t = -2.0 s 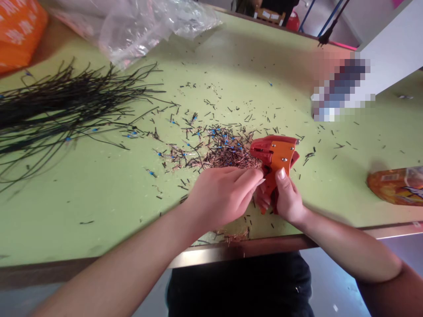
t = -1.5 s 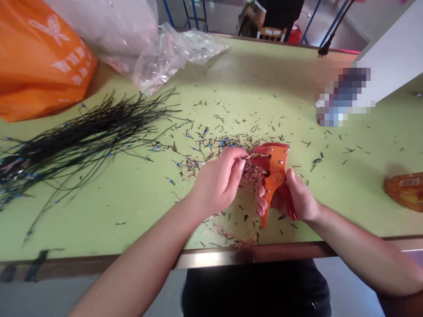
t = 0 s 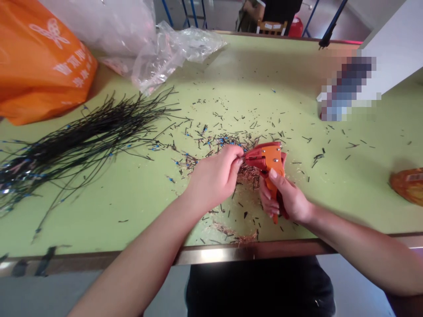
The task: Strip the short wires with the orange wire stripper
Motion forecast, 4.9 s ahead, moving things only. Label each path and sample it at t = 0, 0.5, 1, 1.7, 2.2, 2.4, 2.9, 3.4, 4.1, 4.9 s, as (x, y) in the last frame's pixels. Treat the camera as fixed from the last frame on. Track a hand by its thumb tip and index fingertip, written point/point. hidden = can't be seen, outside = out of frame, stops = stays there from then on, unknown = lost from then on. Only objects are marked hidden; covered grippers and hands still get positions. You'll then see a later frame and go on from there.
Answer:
orange wire stripper: (273, 166) (368, 130) (271, 165) (280, 162) (279, 161) (281, 157) (284, 160) (276, 163) (274, 165) (271, 166)
small bunch of short black wires: (244, 158) (196, 117) (258, 166) (264, 168) (264, 169) (260, 164) (245, 147) (249, 153) (249, 155) (246, 156)
left hand: (236, 160)/(240, 157) (199, 127)/(203, 134) (250, 167)/(250, 172) (255, 175)/(256, 179) (255, 175)/(257, 179) (252, 169)/(254, 171) (237, 151)/(240, 152) (237, 156)/(243, 155) (238, 158)/(244, 159) (238, 159)/(241, 158)
right hand: (271, 169)/(270, 198) (342, 128)/(326, 151) (279, 168)/(255, 176) (287, 164)/(258, 179) (281, 165)/(267, 192) (288, 154)/(264, 176) (300, 159)/(265, 183) (294, 159)/(264, 185) (289, 161)/(263, 185) (277, 163)/(264, 188)

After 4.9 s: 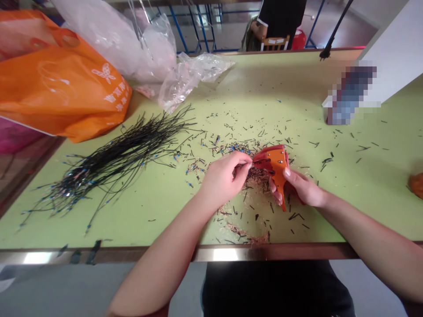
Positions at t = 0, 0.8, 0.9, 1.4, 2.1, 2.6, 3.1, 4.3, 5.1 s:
orange wire stripper: (278, 170) (287, 171) (291, 172) (291, 164) (286, 169) (288, 166) (283, 165) (278, 175) (277, 176)
small bunch of short black wires: (254, 162) (256, 164) (255, 165) (246, 156) (268, 174) (271, 176) (271, 177) (255, 161) (253, 163)
left hand: (247, 165)/(250, 164) (252, 163)/(252, 175) (239, 156)/(242, 169) (243, 158)/(246, 161) (260, 177)/(260, 184) (264, 180)/(264, 186) (264, 179)/(265, 186) (248, 164)/(251, 164) (246, 166)/(247, 162)
right hand: (283, 167)/(273, 191) (293, 176)/(281, 201) (313, 167)/(298, 194) (290, 173)/(272, 180) (287, 175)/(265, 178) (287, 171)/(266, 170) (280, 170)/(272, 192) (290, 169)/(268, 196) (278, 173)/(271, 199)

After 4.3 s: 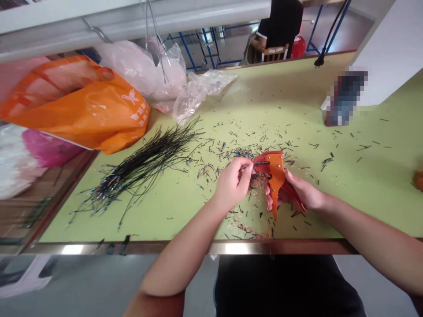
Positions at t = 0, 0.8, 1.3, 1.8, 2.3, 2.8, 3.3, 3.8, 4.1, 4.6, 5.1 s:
orange wire stripper: (276, 175) (275, 176) (278, 174) (339, 157) (284, 169) (282, 168) (284, 168) (282, 165) (277, 175) stops
small bunch of short black wires: (256, 164) (254, 165) (253, 167) (210, 143) (261, 167) (269, 174) (271, 176) (254, 159) (256, 162) (257, 165) (258, 166)
left hand: (250, 167)/(252, 167) (248, 168)/(249, 165) (249, 166)/(249, 174) (206, 147)/(222, 152) (256, 172)/(258, 172) (264, 178)/(266, 181) (265, 179)/(267, 182) (249, 165)/(253, 163) (248, 165)/(249, 165) stops
right hand: (285, 169)/(269, 194) (276, 174)/(272, 197) (274, 177)/(279, 199) (323, 161)/(311, 176) (285, 175)/(268, 186) (282, 170)/(266, 182) (280, 171)/(272, 187) (288, 159)/(273, 183) (287, 167)/(269, 195) (285, 170)/(271, 198) (278, 175)/(273, 200)

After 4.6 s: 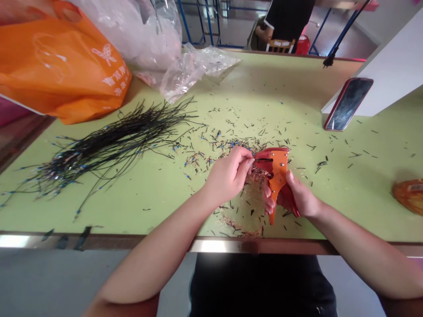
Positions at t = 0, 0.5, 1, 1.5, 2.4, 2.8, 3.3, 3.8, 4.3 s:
orange wire stripper: (278, 174) (279, 175) (287, 175) (336, 112) (325, 112) (257, 145) (228, 154) (233, 159) (233, 159)
small bunch of short black wires: (256, 159) (257, 161) (248, 158) (232, 144) (238, 148) hidden hidden hidden hidden
left hand: (250, 160)/(250, 160) (249, 161)/(249, 161) (245, 157)/(242, 160) (231, 142)/(227, 144) (238, 148)/(236, 153) (251, 160)/(246, 153) (228, 136)/(230, 145) (235, 143)/(231, 148) (236, 141)/(234, 148)
right hand: (289, 169)/(268, 196) (280, 173)/(270, 199) (288, 181)/(276, 200) (335, 126)/(335, 117) (330, 125)/(329, 115) (267, 157)/(266, 156) (327, 114)/(359, 104) (324, 116)/(353, 110) (328, 120)/(356, 111)

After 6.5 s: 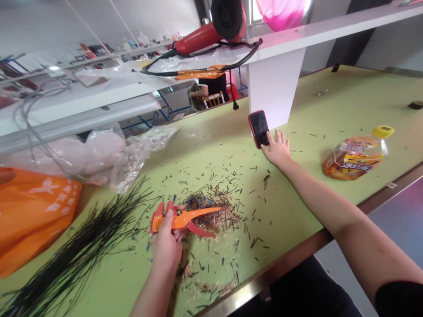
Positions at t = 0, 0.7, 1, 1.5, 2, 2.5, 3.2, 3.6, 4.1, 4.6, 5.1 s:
orange wire stripper: (180, 220) (179, 220) (178, 220) (179, 221) (180, 220) (180, 219) (180, 216) (180, 213) (210, 187) (196, 205) (196, 207)
small bunch of short black wires: hidden hidden hidden hidden hidden hidden hidden hidden (174, 210) (165, 206) (170, 207)
right hand: (261, 144)/(268, 132) (262, 145)/(270, 133) (261, 149)/(267, 137) (257, 148)/(263, 135) (261, 147)/(268, 136) (260, 146)/(266, 135) (198, 229)/(195, 194) (201, 212)/(192, 198) (206, 197)/(212, 210) (200, 214)/(203, 234) (200, 217)/(200, 236)

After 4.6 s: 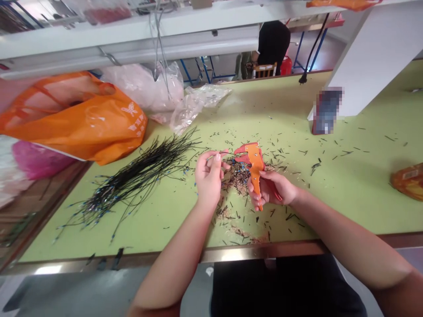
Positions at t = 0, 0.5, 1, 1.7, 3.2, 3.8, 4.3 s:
orange wire stripper: (254, 164) (255, 165) (254, 165) (256, 167) (266, 155) (263, 161) (265, 159)
left hand: (222, 154)/(218, 155) (228, 159)/(223, 160) (230, 163)/(228, 162) (226, 159)/(229, 168) (223, 160)/(227, 167) (224, 158)/(226, 164) (221, 157)/(226, 162)
right hand: (258, 172)/(253, 190) (259, 174)/(252, 191) (253, 175)/(254, 194) (257, 178)/(258, 198) (269, 165)/(259, 177) (267, 174)/(260, 186) (266, 175)/(257, 186)

